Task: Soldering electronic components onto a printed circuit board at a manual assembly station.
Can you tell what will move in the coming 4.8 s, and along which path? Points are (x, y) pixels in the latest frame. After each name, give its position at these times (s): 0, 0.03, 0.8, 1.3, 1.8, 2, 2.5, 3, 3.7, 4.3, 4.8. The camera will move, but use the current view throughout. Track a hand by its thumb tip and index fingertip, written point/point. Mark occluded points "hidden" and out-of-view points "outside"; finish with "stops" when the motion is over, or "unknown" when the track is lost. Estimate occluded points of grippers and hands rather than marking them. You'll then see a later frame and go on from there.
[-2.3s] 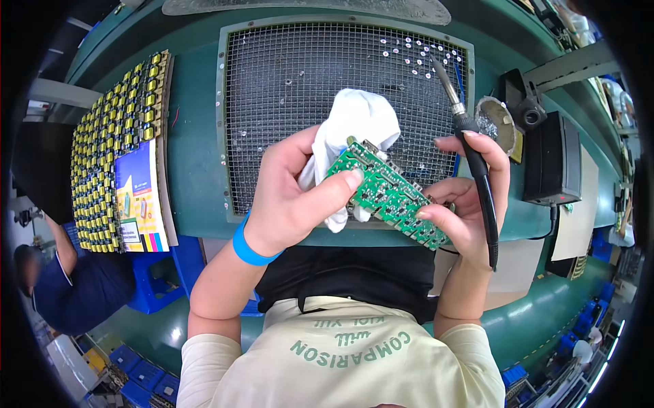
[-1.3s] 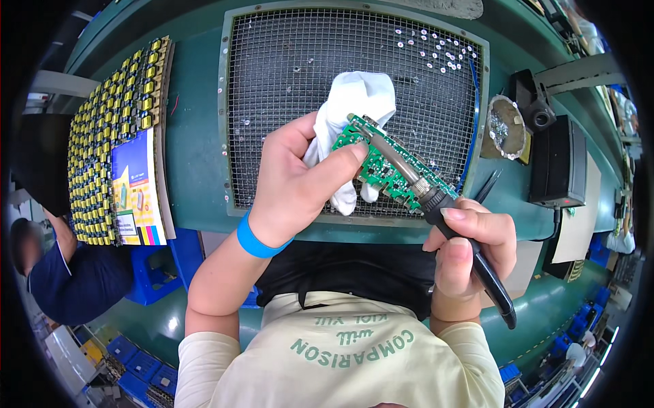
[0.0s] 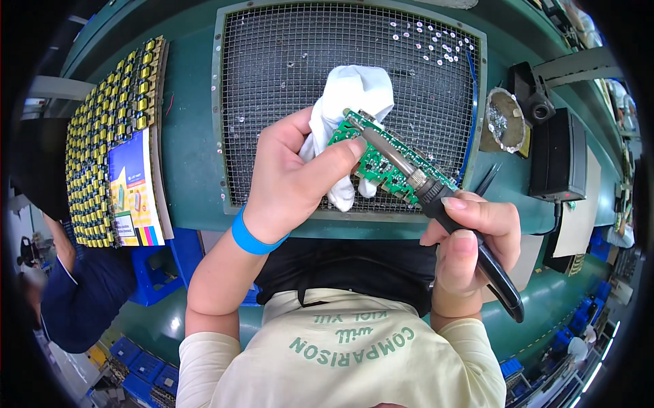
green circuit board strip: (390, 163) (390, 163) (389, 166) (391, 169) (398, 174) (412, 212) (433, 261) (438, 262) (407, 193) (405, 194) (411, 221)
black-handled soldering iron: (437, 202) (437, 202) (447, 204) (455, 201) (495, 210) (535, 181) (532, 193) (527, 194) (455, 268) (437, 267) (526, 214)
white cloth glove: (348, 108) (349, 108) (349, 107) (350, 107) (349, 109) (354, 136) (367, 215) (381, 221) (355, 113) (355, 117) (353, 155)
left hand: (361, 143)/(366, 123) (360, 142)/(366, 122) (358, 143)/(364, 121) (358, 144)/(364, 120) (355, 152)/(356, 128) (356, 213)/(345, 146) (356, 313)/(355, 217) (353, 300)/(354, 242) (360, 205)/(351, 116) (355, 212)/(349, 125) (347, 241)/(347, 145)
right hand: (460, 242)/(458, 201) (454, 240)/(456, 202) (463, 243)/(472, 209) (491, 235)/(479, 204) (508, 246)/(516, 203) (520, 220)/(537, 187) (500, 252)/(534, 186) (498, 253)/(529, 189) (481, 311)/(468, 279) (460, 308)/(445, 276) (507, 270)/(519, 237)

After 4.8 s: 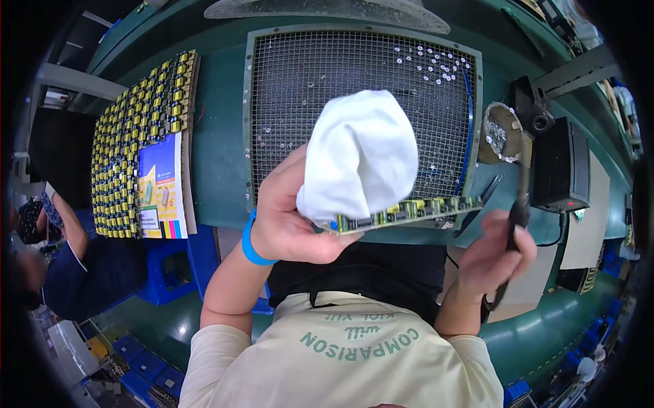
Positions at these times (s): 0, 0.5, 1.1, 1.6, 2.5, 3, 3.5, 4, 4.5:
green circuit board strip: (407, 214) (424, 239) (395, 203) (388, 189) (391, 191) (393, 202) (421, 233) (430, 223) (369, 165)
black-handled soldering iron: (519, 214) (517, 204) (520, 211) (426, 244) (421, 242) (492, 215) (514, 200) (517, 202) (453, 210)
white cloth glove: (359, 158) (363, 200) (356, 130) (347, 119) (349, 121) (352, 129) (365, 181) (348, 144) (334, 151)
left hand: (353, 231)/(354, 150) (349, 256)/(360, 168) (350, 209)/(351, 135) (352, 186)/(352, 126) (351, 189)/(354, 131) (346, 204)/(350, 138) (341, 266)/(355, 196) (351, 242)/(351, 168) (332, 168)/(339, 131)
right hand: (503, 268)/(513, 236) (482, 231)/(517, 213) (511, 250)/(524, 218) (441, 281)/(444, 255) (450, 287)/(444, 251) (476, 270)/(487, 234) (475, 232)/(514, 210) (482, 236)/(519, 218) (403, 235)/(449, 224)

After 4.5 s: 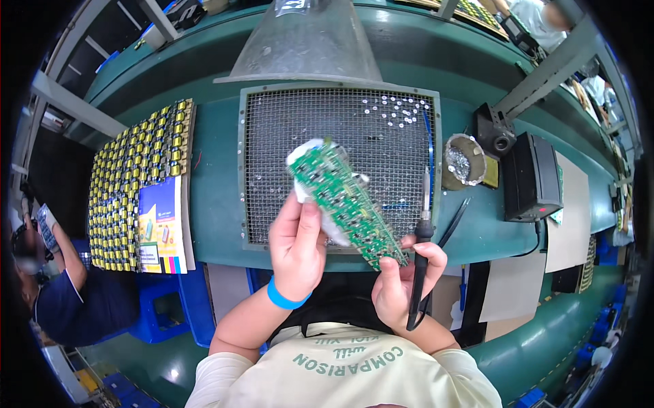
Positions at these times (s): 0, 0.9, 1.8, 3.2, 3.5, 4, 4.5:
green circuit board strip: (347, 204) (381, 185) (381, 185) (381, 185) (378, 183) (380, 180) (347, 237)
black-handled soldering iron: (423, 235) (477, 217) (472, 174) (417, 183) (434, 183) (422, 184) (416, 249)
white cloth glove: (317, 194) (216, 192) (216, 192) (216, 192) (216, 192) (204, 196) (329, 186)
thin solder wire: hidden hidden (426, 219) (338, 167) (322, 164) (292, 159) (256, 154)
left hand: (315, 208)/(320, 177) (166, 214)/(160, 198) (377, 238)/(397, 225) (312, 198)/(327, 175) (214, 219)/(204, 201) (199, 210)/(188, 197) (300, 207)/(314, 177)
right hand: (382, 262)/(420, 247) (486, 228)/(479, 214) (440, 213)/(483, 181) (434, 187)/(422, 178) (407, 213)/(427, 191) (384, 222)/(410, 190) (353, 276)/(395, 261)

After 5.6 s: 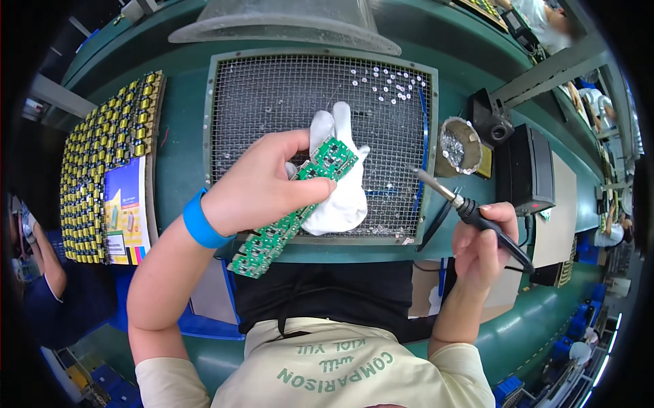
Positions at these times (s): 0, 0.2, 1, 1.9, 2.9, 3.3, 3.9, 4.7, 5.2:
green circuit board strip: (294, 207) (295, 209) (310, 215) (323, 213) (318, 221) (318, 221) (309, 225) (323, 299) (318, 319)
black-handled soldering iron: (472, 214) (454, 210) (423, 171) (406, 183) (438, 175) (438, 177) (521, 196) (452, 211) (477, 217)
white cloth glove: (337, 184) (340, 191) (352, 188) (346, 170) (351, 191) (351, 192) (340, 179) (340, 258) (347, 291)
thin solder wire: (325, 106) (340, 104) hidden hidden (334, 111) (333, 113) (308, 99) (233, 159) (252, 198)
left hand: (335, 190)/(344, 162) (334, 194)/(348, 171) (338, 195)/(345, 186) (334, 188)/(340, 178) (338, 195)/(336, 185) (338, 195)/(337, 185) (323, 209)/(330, 187) (320, 290)/(323, 258) (320, 311)/(312, 286)
right hand: (503, 224)/(486, 209) (463, 217)/(467, 202) (372, 195)/(427, 148) (347, 215)/(415, 169) (451, 176)/(450, 163) (448, 179)/(450, 167) (529, 211)/(526, 198) (386, 261)/(450, 225) (405, 258)/(476, 231)

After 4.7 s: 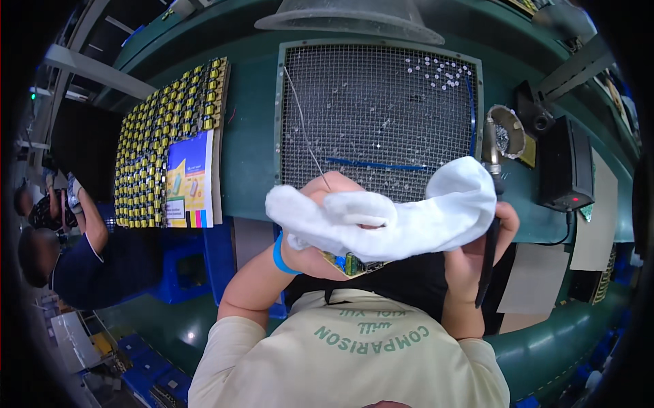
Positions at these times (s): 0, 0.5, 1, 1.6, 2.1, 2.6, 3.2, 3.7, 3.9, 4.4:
green circuit board strip: (373, 263) (367, 278) (438, 238) (437, 217) (419, 172) (419, 179) (421, 180) stops
black-handled soldering iron: (494, 189) (516, 194) (531, 205) (525, 187) (509, 173) (437, 211) stops
white cloth glove: (393, 219) (399, 240) (408, 205) (397, 188) (388, 139) stops
thin solder wire: (305, 128) (324, 153) (327, 137) (342, 120) hidden hidden (351, 95) (352, 89) stops
left hand: (373, 250)/(379, 218) (374, 254)/(367, 238) (363, 243)/(383, 216) (362, 228)/(382, 205) (370, 174)/(372, 150) (373, 174)/(376, 151) (374, 174)/(378, 151) (372, 178)/(376, 152) stops
right hand: (433, 233)/(492, 202) (450, 231)/(514, 208) (480, 237)/(531, 225) (480, 223)/(531, 195) (501, 197)/(528, 173) (445, 239)/(450, 214) (448, 236)/(449, 214) (452, 239)/(449, 216) (451, 236)/(451, 217) (452, 233)/(450, 216)

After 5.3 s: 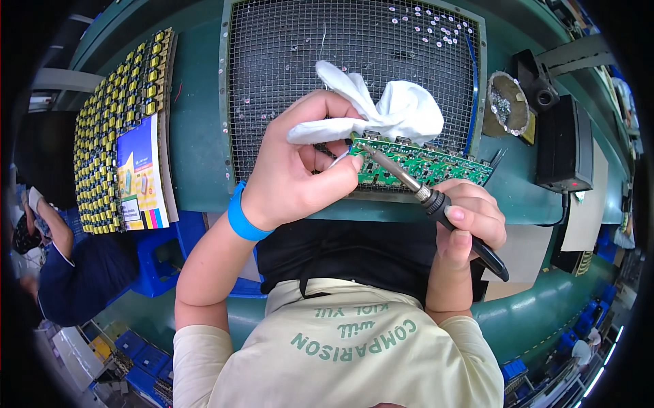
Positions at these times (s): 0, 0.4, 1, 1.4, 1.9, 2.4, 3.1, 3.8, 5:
green circuit board strip: (420, 164) (420, 162) (420, 163) (413, 179) (445, 215) (447, 226) (432, 214) (421, 182) (386, 132)
black-handled soldering iron: (438, 205) (437, 206) (442, 215) (504, 164) (551, 196) (553, 199) (547, 192) (531, 162) (505, 134)
white cloth glove: (378, 112) (377, 112) (377, 112) (374, 123) (399, 204) (402, 213) (366, 175) (291, 153) (223, 128)
thin solder wire: (323, 43) (321, 45) (321, 43) (311, 45) (309, 102) (314, 118) (278, 104) (170, 144) hidden
left hand: (356, 163)/(359, 127) (355, 161)/(358, 126) (357, 160)/(356, 127) (345, 179)/(351, 141) (355, 240)/(371, 209) (361, 264)/(376, 225) (329, 226)/(345, 194) (219, 172)/(220, 146) (248, 175)/(251, 148)
right hand: (458, 237)/(452, 207) (457, 241)/(454, 211) (463, 259)/(461, 216) (433, 197)/(497, 170) (459, 205)/(549, 209) (455, 200)/(551, 213) (493, 222)/(549, 210) (484, 190)/(534, 172) (497, 174)/(515, 140)

